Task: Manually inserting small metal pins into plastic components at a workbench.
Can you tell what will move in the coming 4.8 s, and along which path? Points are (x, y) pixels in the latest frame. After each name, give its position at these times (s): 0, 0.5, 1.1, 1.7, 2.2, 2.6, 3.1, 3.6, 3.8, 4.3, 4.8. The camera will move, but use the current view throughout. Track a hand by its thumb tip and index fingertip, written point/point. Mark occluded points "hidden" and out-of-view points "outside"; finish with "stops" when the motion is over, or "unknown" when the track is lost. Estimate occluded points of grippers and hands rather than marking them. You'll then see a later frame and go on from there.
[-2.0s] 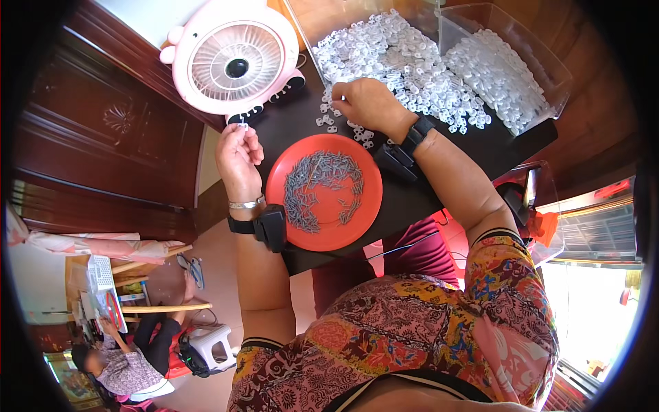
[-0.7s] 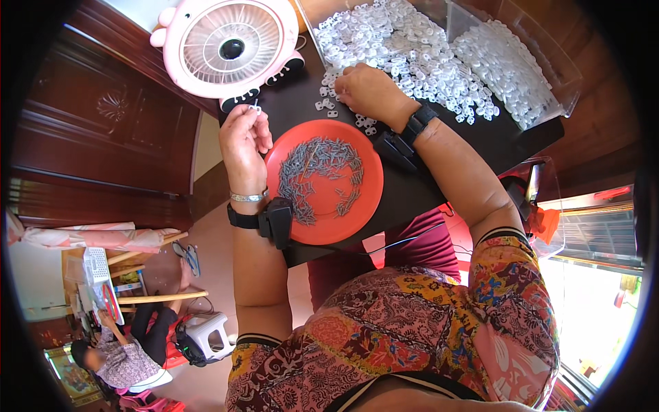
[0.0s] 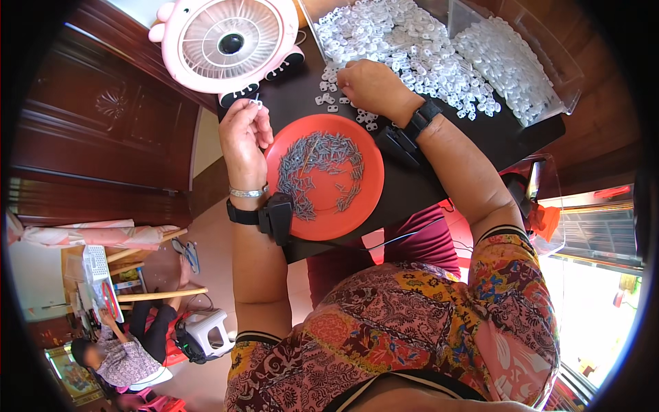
white plastic two-hole piece: (256, 104) (260, 103) (263, 103) (263, 104) (290, 110) stops
small metal pin: (257, 98) (261, 97) (264, 97) (266, 98) (292, 102) (293, 99) (291, 100) (290, 100) (292, 100) (295, 101) (299, 102)
left hand: (250, 104)/(261, 111) (255, 102)/(264, 110) (259, 104)/(266, 110) (257, 103)/(267, 111) (283, 110)/(296, 119) (285, 106)/(296, 117) (282, 107)/(294, 116) (281, 106)/(294, 116) (284, 104)/(294, 117) (288, 107)/(302, 120) (285, 106)/(301, 120)
right hand: (346, 85)/(348, 85) (340, 105)/(336, 101) (346, 94)/(342, 91) (343, 96)/(342, 90) (322, 91)/(314, 84) (352, 58)/(349, 53) (360, 100)/(359, 93) (346, 99)/(343, 93) (339, 96)/(337, 86) (315, 109)/(300, 97) (312, 110)/(294, 98)

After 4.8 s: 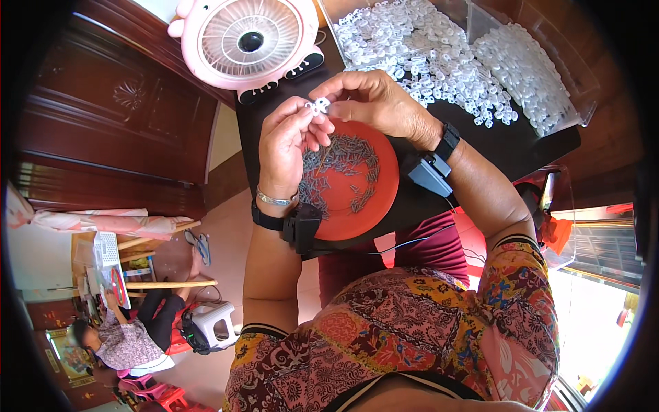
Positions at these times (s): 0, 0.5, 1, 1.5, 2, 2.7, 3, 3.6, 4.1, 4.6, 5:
white plastic two-hole piece: (311, 108) (318, 110) (317, 110) (317, 109) (320, 105) (316, 108) (316, 107) (320, 108) (317, 105) (322, 109) (325, 112)
right hand: (331, 112)/(313, 98) (337, 96)/(323, 90) (338, 99)/(324, 90) (331, 105)/(321, 98) (325, 121)/(319, 100) (325, 123)/(320, 99) (328, 117)/(319, 101) (328, 115)/(318, 101) (327, 117)/(317, 99) (327, 118)/(317, 103) (326, 129)/(316, 107)

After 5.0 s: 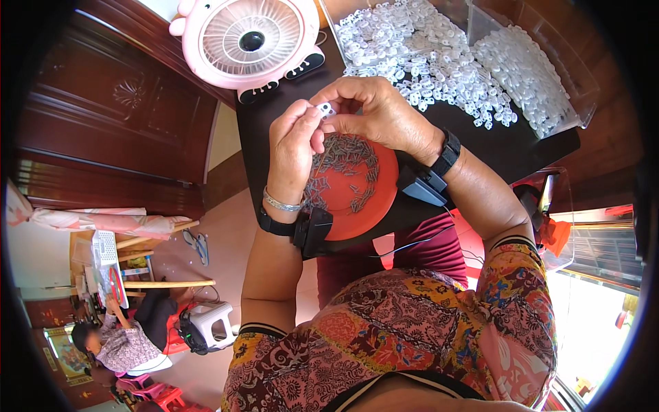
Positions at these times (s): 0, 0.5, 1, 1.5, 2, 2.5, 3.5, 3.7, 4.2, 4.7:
red plate of metal pins: (338, 178) (338, 178) (338, 178) (338, 178) (338, 178) (338, 178) (339, 178) (340, 177) (334, 143) (334, 143)
white plastic two-hole piece: (324, 111) (324, 114) (324, 116) (323, 113) (324, 116) (330, 92) hidden hidden hidden hidden
white plastic two-hole piece: (325, 108) (325, 112) (324, 114) (323, 112) (325, 114) (330, 89) hidden hidden hidden hidden
left hand: (315, 107)/(324, 123) (311, 107)/(319, 129) (311, 112)/(314, 133) (308, 110)/(310, 132) (311, 112)/(310, 135) (300, 106)/(313, 125) (308, 102)/(318, 116) (305, 104)/(314, 116) (313, 103)/(321, 121) (315, 105)/(321, 120)
right hand: (326, 129)/(316, 107) (326, 129)/(322, 110) (322, 132)/(317, 115) (320, 132)/(319, 114) (320, 132)/(328, 116) (329, 103)/(332, 88) (361, 141)/(361, 120) (360, 130)/(355, 112) (386, 87)/(385, 81) (394, 108)/(396, 100)

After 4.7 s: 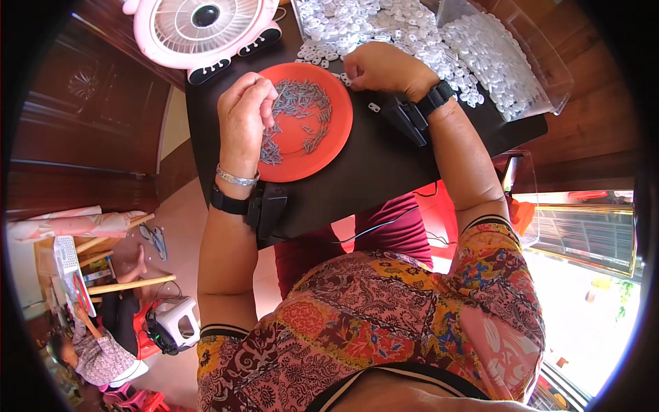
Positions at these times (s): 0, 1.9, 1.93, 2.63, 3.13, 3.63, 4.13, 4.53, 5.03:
white plastic two-hole piece: (347, 80) (276, 79) (276, 79) (280, 84) (295, 89) (297, 92) (287, 86) stops
left hand: (268, 80)/(274, 97) (274, 80)/(281, 90) (274, 80)/(281, 90) (276, 83)/(281, 98) (292, 89)/(296, 101) (295, 91)/(297, 105) (285, 87)/(288, 98) stops
right hand: (353, 86)/(356, 77) (312, 123)/(308, 119) (311, 122)/(308, 118) (299, 79)/(309, 89) (303, 71)/(304, 80) (299, 84)/(305, 87) (336, 41)/(336, 41) (364, 49)/(359, 49) (363, 50)/(360, 50)

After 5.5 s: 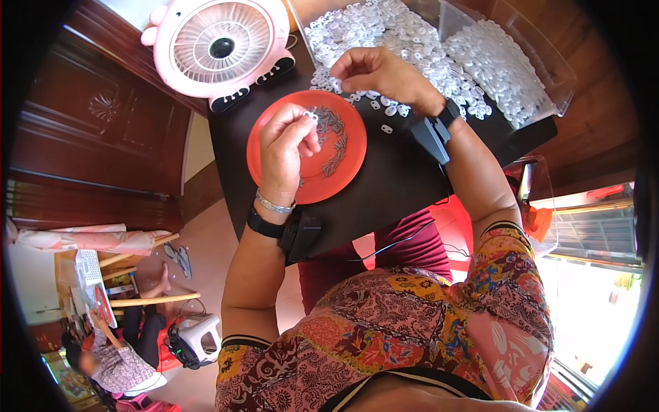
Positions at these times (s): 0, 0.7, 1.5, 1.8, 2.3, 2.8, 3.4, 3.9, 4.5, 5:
white plastic two-hole piece: (336, 83) (310, 111) (312, 103) (308, 110) (309, 113) (312, 117) hidden hidden hidden hidden
right hand: (344, 86)/(334, 77) (320, 114)/(307, 108) (320, 105)/(313, 99) (318, 113)/(311, 106) (318, 129)/(309, 115) (315, 132)/(306, 112) (310, 132)/(317, 122) outside (391, 72)/(388, 72) (322, 103)/(322, 96)

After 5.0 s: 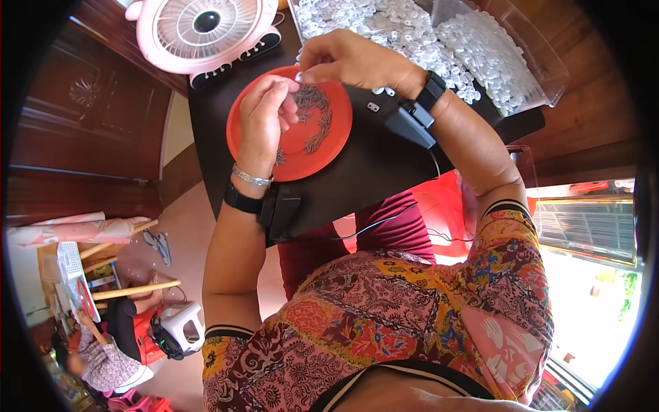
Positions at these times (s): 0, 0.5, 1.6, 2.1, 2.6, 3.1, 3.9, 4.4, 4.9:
white plastic two-hole piece: (300, 77) (273, 82) (264, 82) (270, 82) (273, 82) (282, 84) (282, 85) (289, 87) (292, 92)
left hand: (280, 85)/(295, 90) (266, 80)/(279, 90) (265, 84)/(271, 91) (268, 83)/(273, 93) (273, 82)/(279, 91) (280, 85)/(289, 92) (279, 87)/(284, 95) (286, 87)/(293, 97) (290, 92)/(296, 103)
right hand: (309, 78)/(310, 72) (301, 90)/(294, 83) (313, 109)/(308, 109) (301, 97)/(300, 91) (291, 80)/(289, 85) (289, 78)/(291, 86) (294, 73)/(295, 80) (293, 76)/(296, 81) (296, 82)/(301, 83)

